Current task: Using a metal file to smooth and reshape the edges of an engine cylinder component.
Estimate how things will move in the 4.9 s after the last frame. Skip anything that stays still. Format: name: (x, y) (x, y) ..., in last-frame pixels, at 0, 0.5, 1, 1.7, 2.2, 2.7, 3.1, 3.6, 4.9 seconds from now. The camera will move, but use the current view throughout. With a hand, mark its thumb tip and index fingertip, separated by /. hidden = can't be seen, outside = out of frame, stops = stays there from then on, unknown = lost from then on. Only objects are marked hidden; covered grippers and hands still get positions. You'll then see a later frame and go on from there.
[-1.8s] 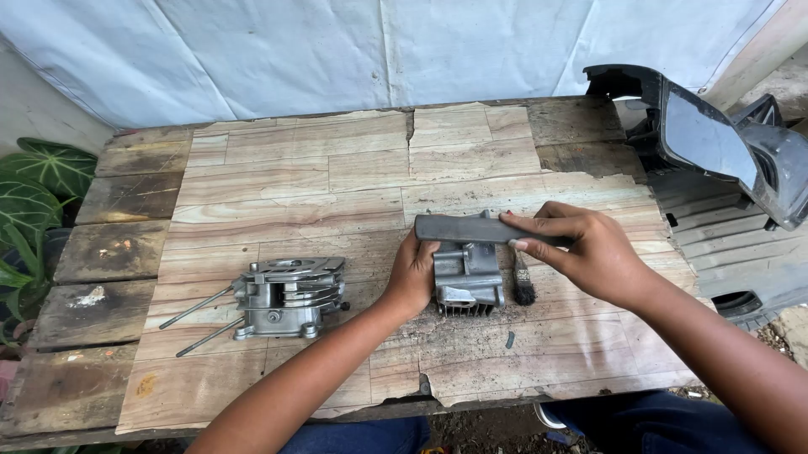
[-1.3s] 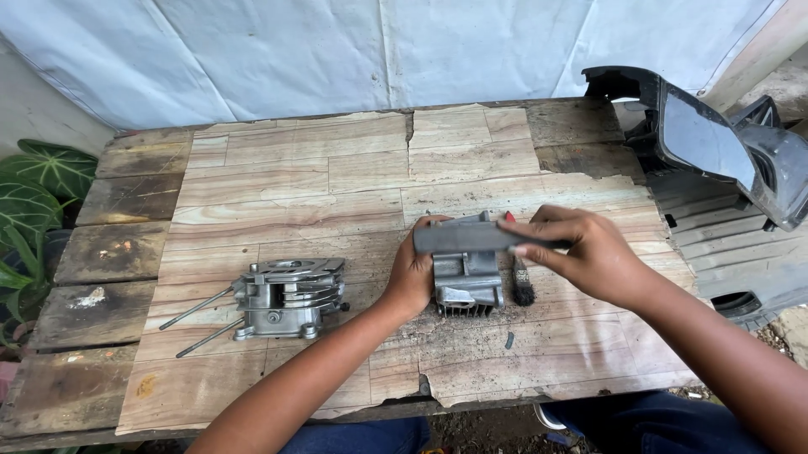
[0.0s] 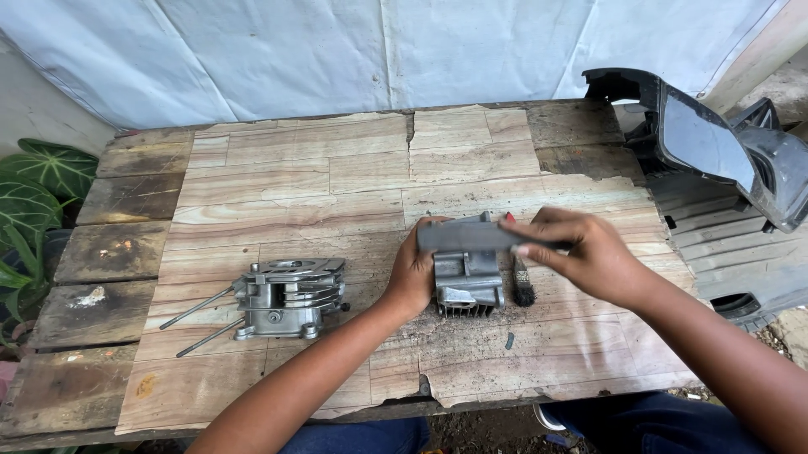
long dark grey wire brush: (497, 236) (496, 245) (490, 253) (488, 261) (493, 260) (489, 249) (491, 248) (524, 252) (486, 258)
right hand: (517, 249)/(509, 236) (514, 252)/(504, 240) (514, 264)/(504, 246) (508, 267)/(495, 249) (522, 272)/(499, 249) (514, 260)/(503, 235) (518, 261)/(503, 239) (553, 260)/(535, 240) (505, 260)/(493, 245)

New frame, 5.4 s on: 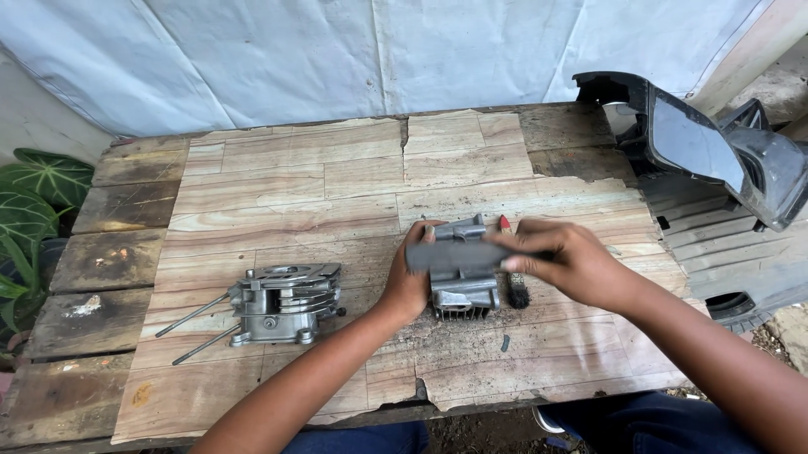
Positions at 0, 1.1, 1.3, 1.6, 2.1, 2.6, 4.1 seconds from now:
long dark grey wire brush: (484, 255) (485, 259) (482, 268) (486, 261) (484, 261) (485, 260) (476, 269)
right hand: (500, 265)/(489, 248) (502, 263)/(489, 245) (503, 278)/(488, 252) (502, 266)/(490, 246) (503, 265)/(491, 246) (504, 267)/(492, 245) (505, 287)/(480, 253)

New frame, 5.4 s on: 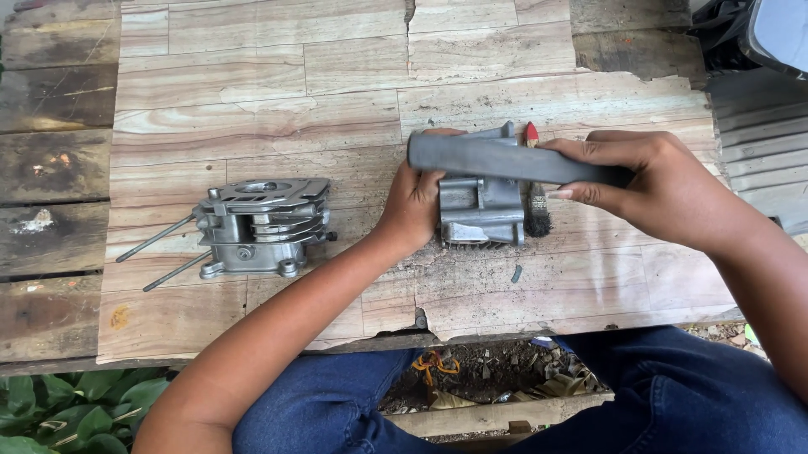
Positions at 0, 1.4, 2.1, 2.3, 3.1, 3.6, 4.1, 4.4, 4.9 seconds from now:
long dark grey wire brush: (520, 163) (539, 165) (518, 180) (514, 177) (515, 198) (518, 192) (519, 179) (519, 184) (516, 199)
left hand: (437, 158)/(466, 143) (435, 158)/(466, 142) (448, 146)/(466, 143) (445, 147)/(468, 144) (444, 149)/(470, 146) (442, 145)/(470, 144) (448, 145)/(464, 139) (448, 143)/(467, 139) (445, 150)/(470, 146)
right hand: (567, 198)/(547, 147) (587, 197)/(566, 147) (567, 208)/(545, 158) (567, 207)/(543, 155) (570, 223)/(540, 173) (571, 222)/(544, 173) (569, 197)/(546, 157) (570, 205)/(541, 159) (569, 227)/(538, 177)

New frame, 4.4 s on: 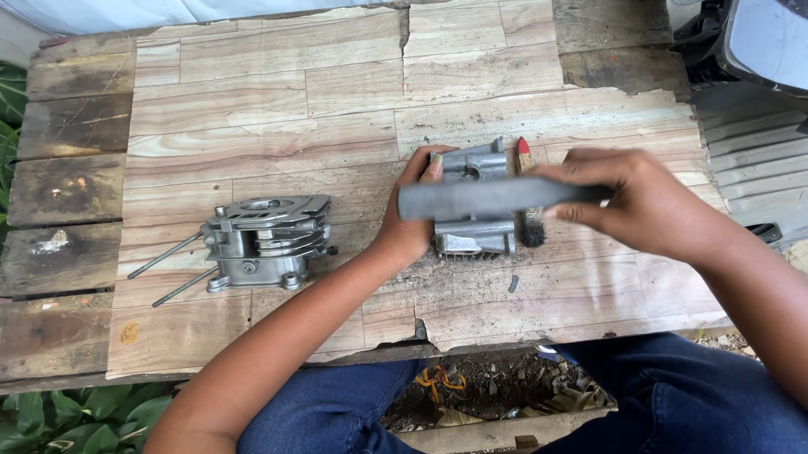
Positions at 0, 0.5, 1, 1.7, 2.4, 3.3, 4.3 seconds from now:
long dark grey wire brush: (508, 194) (505, 209) (511, 204) (513, 199) (504, 197) (515, 200) (530, 193)
left hand: (440, 158)/(457, 154) (435, 164)/(460, 160) (431, 162)/(461, 158) (438, 158)/(457, 153) (439, 159)/(461, 160) (440, 158)/(459, 155) (418, 155)/(455, 152)
right hand: (557, 213)/(528, 171) (557, 234)/(525, 187) (563, 225)/(532, 180) (564, 216)/(536, 178) (558, 223)/(524, 178) (566, 218)/(535, 181) (582, 214)/(549, 180)

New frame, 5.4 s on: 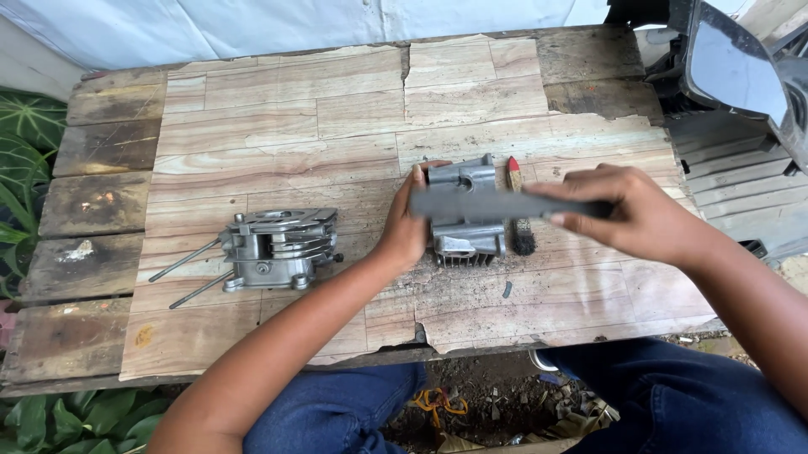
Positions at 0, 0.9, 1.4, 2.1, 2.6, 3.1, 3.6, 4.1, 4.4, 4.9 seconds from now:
long dark grey wire brush: (513, 206) (587, 77) (557, 100) (511, 144) (499, 219) (498, 239) (508, 224) (510, 225) (500, 247) (528, 185)
finned aluminium engine cylinder block: (465, 211) (472, 159) (458, 168) (459, 195) (463, 208) (465, 215) stops
left hand: (418, 172)/(444, 167) (491, 199)/(490, 108) (485, 194)/(455, 120) (440, 162)/(433, 145) (449, 183)/(449, 166) (446, 202)/(457, 167) stops
right hand: (555, 218)/(530, 191) (603, 103)/(571, 115) (584, 116)/(551, 138) (532, 170)/(524, 141) (526, 233)/(505, 199) (533, 248)/(511, 227) (542, 239)/(524, 213) (543, 233)/(523, 212) (537, 252)/(514, 234) (559, 209)/(543, 179)

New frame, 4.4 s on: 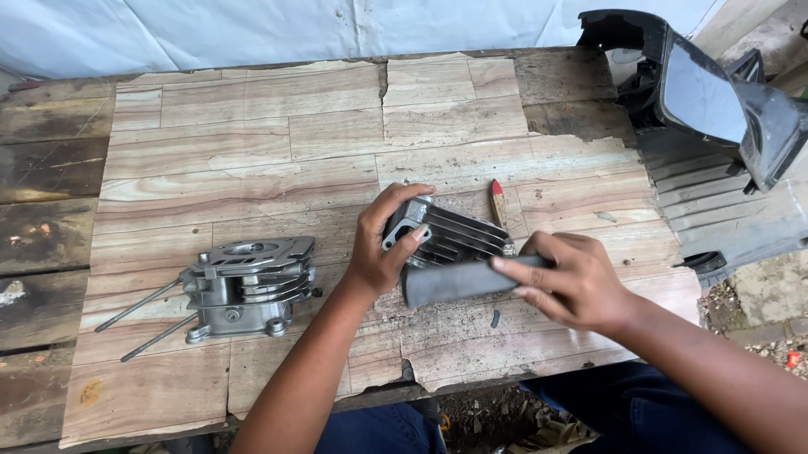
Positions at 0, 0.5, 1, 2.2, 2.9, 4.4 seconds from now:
long dark grey wire brush: (480, 277) (506, 212) (488, 252) (456, 244) (443, 243) (493, 274)
left hand: (422, 230)/(433, 195) (425, 231)/(436, 192) (425, 229)/(432, 193) (412, 226)/(425, 186) (426, 230)/(429, 201) (387, 221)/(428, 195)
right hand: (518, 283)/(495, 263) (538, 236)/(522, 206) (523, 264)/(503, 238) (494, 257)/(465, 234) (477, 254)/(452, 232) (525, 278)/(520, 244)

